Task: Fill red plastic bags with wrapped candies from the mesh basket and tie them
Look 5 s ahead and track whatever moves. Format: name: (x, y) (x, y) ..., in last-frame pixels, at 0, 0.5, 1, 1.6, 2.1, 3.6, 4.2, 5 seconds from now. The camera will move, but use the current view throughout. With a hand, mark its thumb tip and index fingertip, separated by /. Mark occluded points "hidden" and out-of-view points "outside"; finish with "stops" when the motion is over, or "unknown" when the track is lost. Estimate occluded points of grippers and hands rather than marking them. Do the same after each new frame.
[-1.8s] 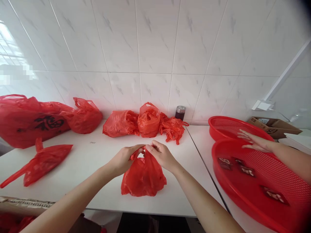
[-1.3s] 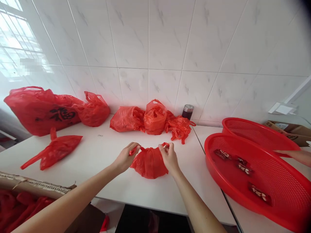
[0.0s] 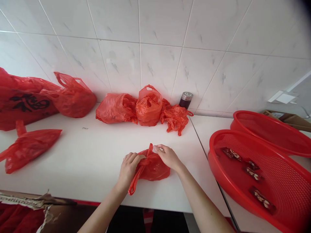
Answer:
red plastic bag: (152, 166) (150, 165) (147, 166) (147, 160) (147, 160) (149, 170) (146, 164) (45, 144)
left hand: (141, 161)/(146, 160) (141, 159)/(146, 157) (140, 151)/(143, 153) (140, 146)/(140, 151) (141, 147)/(139, 153) (131, 163)/(134, 169) (140, 152)/(141, 151) (52, 139)/(47, 133)
right hand: (155, 148)/(155, 154) (161, 138)/(160, 142) (150, 148)/(153, 145) (156, 145)/(157, 146) (156, 146)/(157, 147) (172, 131)/(174, 139) (177, 128)/(176, 126) (178, 124)/(176, 121)

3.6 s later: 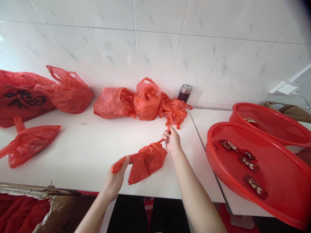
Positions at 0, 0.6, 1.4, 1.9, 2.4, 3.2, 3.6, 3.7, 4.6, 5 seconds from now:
red plastic bag: (147, 162) (143, 156) (43, 140) (42, 143) stops
red plastic bag: hidden hidden (178, 111) (187, 95) (156, 146) (151, 158) (155, 161) (151, 160) stops
left hand: (129, 156)/(133, 162) (138, 145)/(139, 144) (50, 135)/(44, 129) (143, 123)/(143, 120) (137, 140)/(138, 143) (128, 147)/(126, 151) (145, 157)/(149, 152) (132, 154)/(139, 147) (131, 147)/(131, 147) (131, 147)/(128, 143)
right hand: (170, 124)/(171, 132) (175, 122)/(174, 119) (176, 117)/(175, 115) (193, 98)/(192, 93) (182, 131)/(184, 128) (167, 158)/(159, 152) (164, 165)/(158, 154) (168, 166)/(161, 152) (167, 159)/(166, 151) (166, 163)/(164, 163)

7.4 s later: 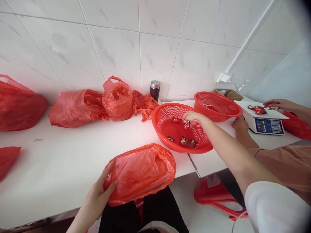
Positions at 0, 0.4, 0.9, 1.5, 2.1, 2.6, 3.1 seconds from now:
red plastic bag: (140, 173) (147, 170) (144, 170) stops
bunch of red wrapped candies: hidden (146, 147) (139, 161) (137, 163) (137, 162) (134, 165) (134, 165)
left hand: (116, 177)/(113, 161) (125, 170)/(120, 155) (122, 171)/(117, 155) (122, 172)/(118, 156) (125, 169)/(129, 163) (118, 172)/(123, 168) (129, 174)/(125, 164)

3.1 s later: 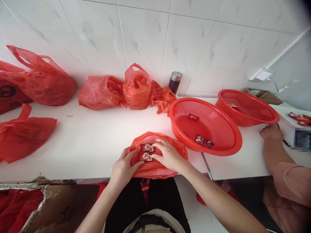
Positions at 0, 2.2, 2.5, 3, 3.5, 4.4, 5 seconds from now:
red and white wrapped candy: (200, 140) (190, 135) (188, 123) (160, 156) stops
red and white wrapped candy: (186, 134) (186, 134) (186, 134) (186, 134) (184, 122) (151, 153) (151, 153)
left hand: (141, 160)/(139, 150) (130, 156)/(123, 144) (128, 156)/(122, 144) (130, 156)/(124, 146) (129, 157)/(123, 147) (129, 160)/(127, 155) (128, 162)/(126, 156)
right hand: (152, 155)/(150, 146) (190, 134)/(188, 134) (189, 119)/(189, 120) (181, 120)/(177, 116) (186, 125)/(186, 127) (187, 120)/(187, 116) (194, 120)/(193, 121)

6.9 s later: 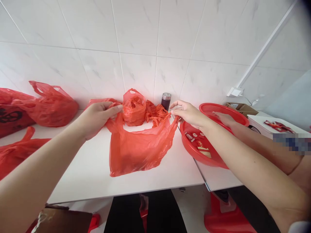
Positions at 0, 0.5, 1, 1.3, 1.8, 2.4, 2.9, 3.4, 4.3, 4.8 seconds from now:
red plastic bag: (138, 149) (134, 135) (133, 150) (134, 147) (138, 151) (137, 150) (142, 152) (141, 153) stops
left hand: (125, 108)/(116, 117) (116, 97)/(119, 105) (135, 110)/(132, 119) (134, 119)/(131, 128) (131, 127)/(137, 123) (121, 145)/(127, 144) (129, 144)/(130, 147) (128, 150)/(131, 149) (131, 147)/(131, 151) (121, 160)/(121, 173)
right hand: (171, 114)/(170, 110) (149, 106)/(147, 101) (132, 111)/(125, 105) (137, 120)/(135, 118) (137, 124)/(132, 123) (146, 139)/(152, 138) (157, 147)/(154, 144) (147, 143)/(151, 142) (148, 146)/(147, 145) (157, 134)/(155, 135)

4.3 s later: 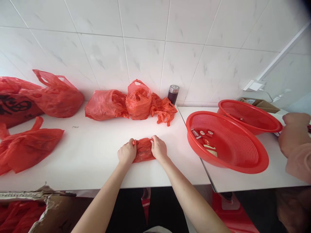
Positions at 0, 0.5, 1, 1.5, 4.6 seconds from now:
red plastic bag: (144, 150) (145, 151) (151, 151) (137, 147) (62, 147)
left hand: (134, 141)/(135, 145) (124, 157)/(124, 169) (145, 149)/(145, 141) (137, 134)/(137, 131) unknown
right hand: (153, 142)/(151, 141) (162, 130)/(160, 131) (159, 128)/(163, 118) (151, 140)/(153, 131) (183, 146)/(180, 143)

